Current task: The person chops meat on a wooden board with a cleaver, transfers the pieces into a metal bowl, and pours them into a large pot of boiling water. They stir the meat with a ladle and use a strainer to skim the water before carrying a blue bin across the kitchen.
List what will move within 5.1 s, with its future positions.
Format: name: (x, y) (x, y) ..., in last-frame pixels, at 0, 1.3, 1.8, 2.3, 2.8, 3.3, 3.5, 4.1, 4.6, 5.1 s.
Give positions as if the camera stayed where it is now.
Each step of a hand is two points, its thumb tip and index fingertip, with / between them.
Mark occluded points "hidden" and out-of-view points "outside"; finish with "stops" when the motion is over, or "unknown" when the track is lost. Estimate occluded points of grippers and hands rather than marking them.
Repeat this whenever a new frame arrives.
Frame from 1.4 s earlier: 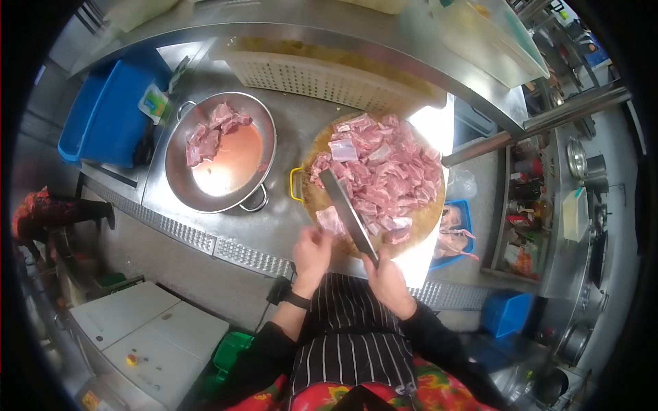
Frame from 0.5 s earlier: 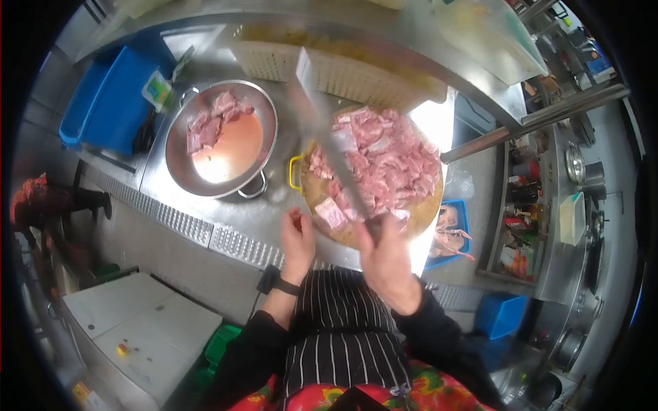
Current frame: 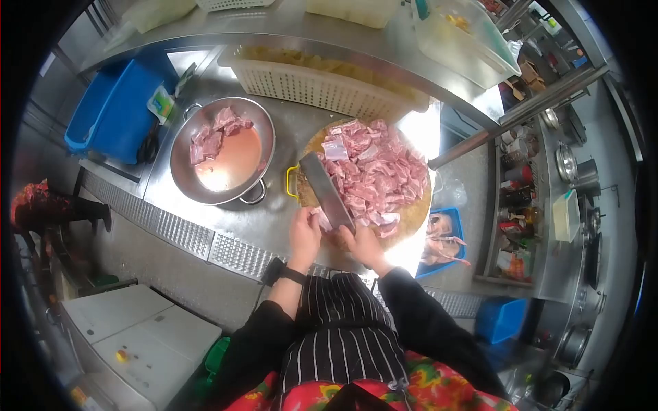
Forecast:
steel cleaver: (326, 192) (374, 117) (327, 191) (327, 214) (348, 211) (350, 237) (353, 229) (350, 215) (330, 184) (330, 202)
raw rib piece: (224, 118) (224, 118) (224, 118) (224, 118) (224, 118) (224, 118) (222, 118) (313, 208) (327, 225) (324, 229)
left hand: (316, 214)/(312, 210) (295, 221)/(287, 215) (322, 221)/(317, 213) (324, 221)/(314, 212) (318, 203)/(308, 201) (260, 141)/(255, 131) (223, 128)/(219, 113) (305, 216)/(304, 214) (310, 226)/(309, 233) (307, 230)/(307, 234)
right hand: (343, 227)/(352, 228) (351, 214)/(366, 212) (344, 226)/(349, 229) (350, 251)/(365, 247) (372, 246)/(382, 241) (380, 264)/(392, 262) (377, 256)/(389, 257) (367, 253)/(377, 256) (348, 228)/(362, 226) (346, 233)/(354, 236)

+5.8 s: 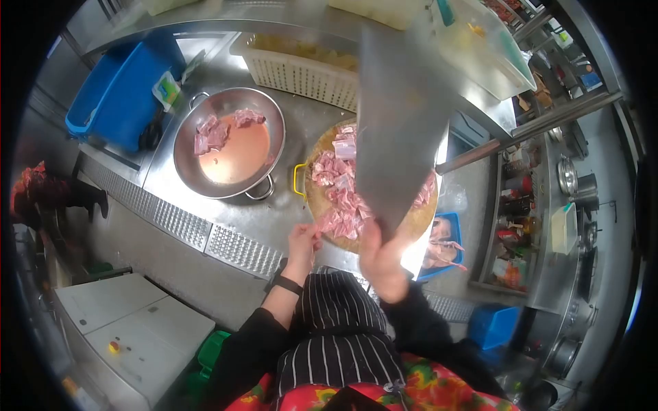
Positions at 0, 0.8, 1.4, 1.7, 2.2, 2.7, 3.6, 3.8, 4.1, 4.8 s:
steel cleaver: (401, 128) (330, 226) (344, 217) (345, 218) (353, 192) (383, 136) (333, 196) (397, 142) (328, 212) (357, 237)
raw rib piece: (215, 137) (215, 137) (215, 129) (223, 130) (329, 215) (327, 215) (326, 219) (326, 219) (324, 224) hidden
left hand: (315, 226)/(312, 229) (266, 155)/(262, 148) (226, 137)/(213, 122) (216, 125)/(220, 125) (325, 224)/(323, 211) (315, 220)/(308, 219) (316, 218)/(312, 217) (314, 224)/(313, 224) (321, 219)/(315, 216) (207, 143)/(196, 136)
right hand: (349, 222)/(365, 217) (357, 255)/(369, 245) (366, 249)/(377, 247) (365, 250)/(375, 243) (364, 239)/(371, 239) (355, 215)/(369, 214) (353, 239)/(365, 238) (353, 228)/(365, 226) (349, 246)/(361, 244) (374, 255)/(387, 252)

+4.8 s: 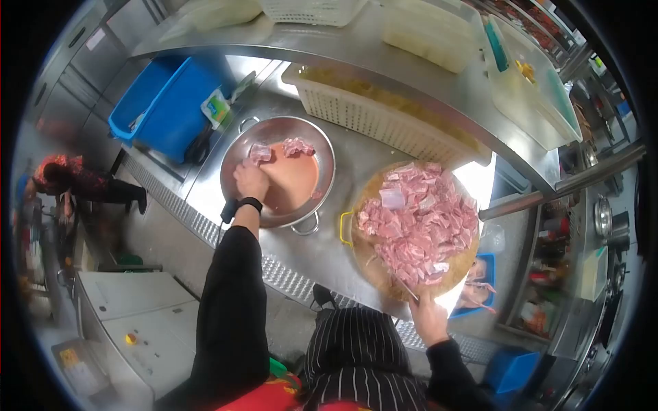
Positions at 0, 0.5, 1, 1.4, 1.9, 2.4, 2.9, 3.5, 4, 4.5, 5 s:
steel cleaver: (396, 279) (387, 257) (376, 266) (355, 229) (387, 263) (385, 263) (387, 244) (390, 280) (395, 271) (390, 266) (412, 230)
small raw rib piece: (247, 166) (336, 218) (370, 255) (375, 247) hidden hidden hidden hidden hidden hidden hidden
small raw rib piece: (260, 153) (260, 153) (260, 153) (260, 153) (260, 153) (278, 149) (351, 230) (369, 269) (377, 269) (385, 274) (389, 278)
left hand: (256, 169)/(246, 160) (328, 218)/(328, 216) (358, 250)/(356, 247) (364, 252)/(360, 252) (357, 236)/(352, 234) (282, 158)/(276, 150) (343, 240)/(343, 238) (370, 269)/(365, 267) (365, 266)/(363, 267) (367, 267)/(366, 266) (354, 276)/(353, 276)
right hand: (410, 299)/(422, 297) (403, 295)/(413, 290) (392, 306)/(405, 305) (373, 265)/(386, 266) (403, 302)/(414, 300) (403, 292)/(415, 291) (409, 280)/(421, 279) (410, 318)/(421, 319) (412, 311)/(424, 312) (407, 304)/(418, 298) (407, 284)/(419, 279)

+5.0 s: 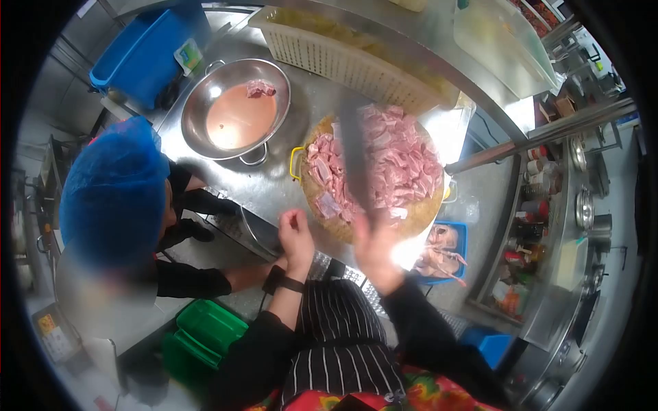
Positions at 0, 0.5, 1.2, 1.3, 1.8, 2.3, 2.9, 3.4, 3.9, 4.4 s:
steel cleaver: (356, 154) (341, 210) (325, 194) (326, 193) (345, 226) (330, 221) (330, 186) (389, 103) (341, 221) (421, 243)
small raw rib piece: (328, 206) (326, 210) (343, 217) (342, 219) hidden hidden hidden hidden hidden hidden
dark raw meat chunk: (260, 88) (260, 88) (260, 88) (260, 88) (260, 88) (265, 83) (322, 216) (326, 216) (321, 224) hidden
left hand: (299, 210)/(298, 211) (321, 208)/(317, 207) (334, 216)/(329, 211) (332, 219)/(328, 216) (267, 138)/(262, 126) (267, 79)/(256, 89) (315, 221)/(308, 215) (316, 225)/(315, 222) (315, 217)/(314, 216) (373, 211)/(338, 180)
right hand: (347, 214)/(363, 211) (365, 249)/(378, 249) (346, 222)/(359, 219) (344, 217)/(356, 211) (368, 261)/(380, 261) (355, 257)/(368, 260) (352, 231)/(366, 227) (366, 224)/(383, 215) (365, 259)/(377, 260) (420, 273)/(415, 289)

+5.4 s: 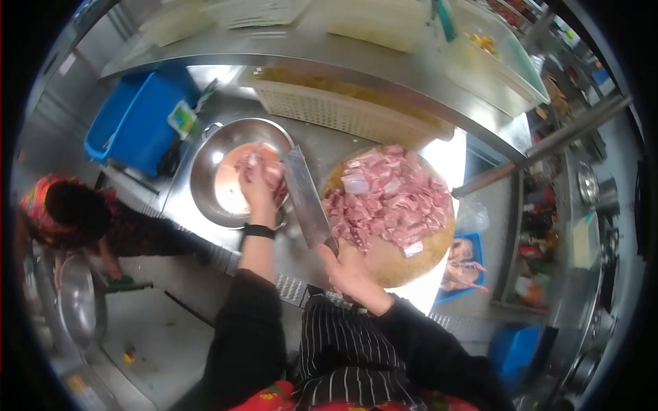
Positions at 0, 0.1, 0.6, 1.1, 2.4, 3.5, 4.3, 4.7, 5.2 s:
steel cleaver: (307, 198) (337, 208) (405, 272) (392, 278) (447, 244) (366, 259) (423, 239) (408, 250) (318, 187)
handful of chopped meat: (262, 167) (249, 155) (249, 155) (249, 155) hidden hidden hidden hidden hidden
handful of chopped meat: hidden hidden hidden hidden (374, 217) (343, 211) hidden hidden hidden
handful of chopped meat: hidden hidden hidden hidden hidden hidden (401, 209) (401, 204) (248, 157)
left hand: (261, 157)/(251, 151) (262, 166)/(258, 161) (385, 233)/(375, 211) (391, 239)/(379, 219) (357, 205)/(336, 187) (361, 219)/(328, 194) (413, 225)/(393, 189) (410, 217)/(387, 191) (262, 166)/(243, 158)
right hand: (323, 248)/(330, 249) (351, 261)/(347, 270) (407, 291)/(393, 298) (389, 295)/(387, 307) (449, 282)/(447, 292) (367, 280)/(370, 291) (426, 257)/(424, 272) (410, 264)/(411, 282) (336, 230)/(343, 235)

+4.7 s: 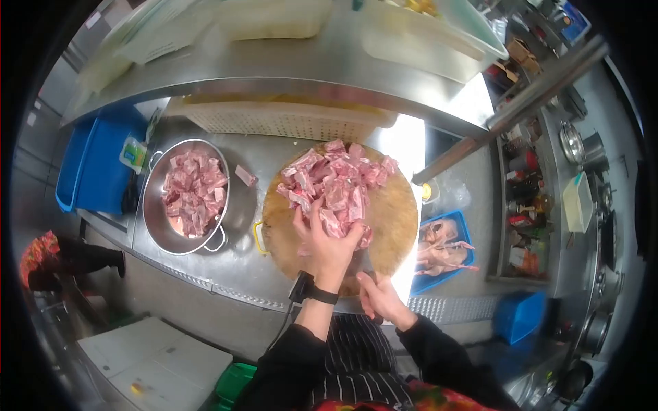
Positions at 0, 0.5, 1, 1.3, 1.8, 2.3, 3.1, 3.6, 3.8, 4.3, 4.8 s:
steel cleaver: (358, 259) (244, 210) (389, 212) (416, 234) (375, 226) (353, 258) (378, 192) (384, 231) (358, 242) (322, 226) (355, 173)
handful of chopped meat: (339, 211) (186, 188) hidden hidden hidden hidden hidden hidden hidden hidden hidden
handful of chopped meat: hidden hidden (326, 188) (333, 209) (341, 226) (333, 216) hidden hidden hidden hidden hidden
handful of chopped meat: hidden hidden hidden hidden hidden hidden (311, 195) (337, 220) (329, 220) (282, 199) hidden
left hand: (352, 225)/(318, 200) (198, 194)/(183, 188) (321, 192)/(302, 166) (322, 215)/(304, 179) (354, 257)/(327, 216) (348, 232)/(329, 214) (269, 195)/(253, 172) (333, 253)/(323, 207) (356, 245)/(335, 210) (303, 212)/(289, 191) (239, 202)/(233, 185)
right hand: (360, 274)/(366, 292) (264, 254)/(277, 255) (414, 250)/(424, 250) (463, 272)/(475, 268) (393, 265)/(404, 264) (355, 279)/(362, 298) (382, 236)/(393, 236) (399, 269)/(399, 284) (364, 275)/(367, 294) (322, 265)/(326, 281) (364, 219)/(376, 221)

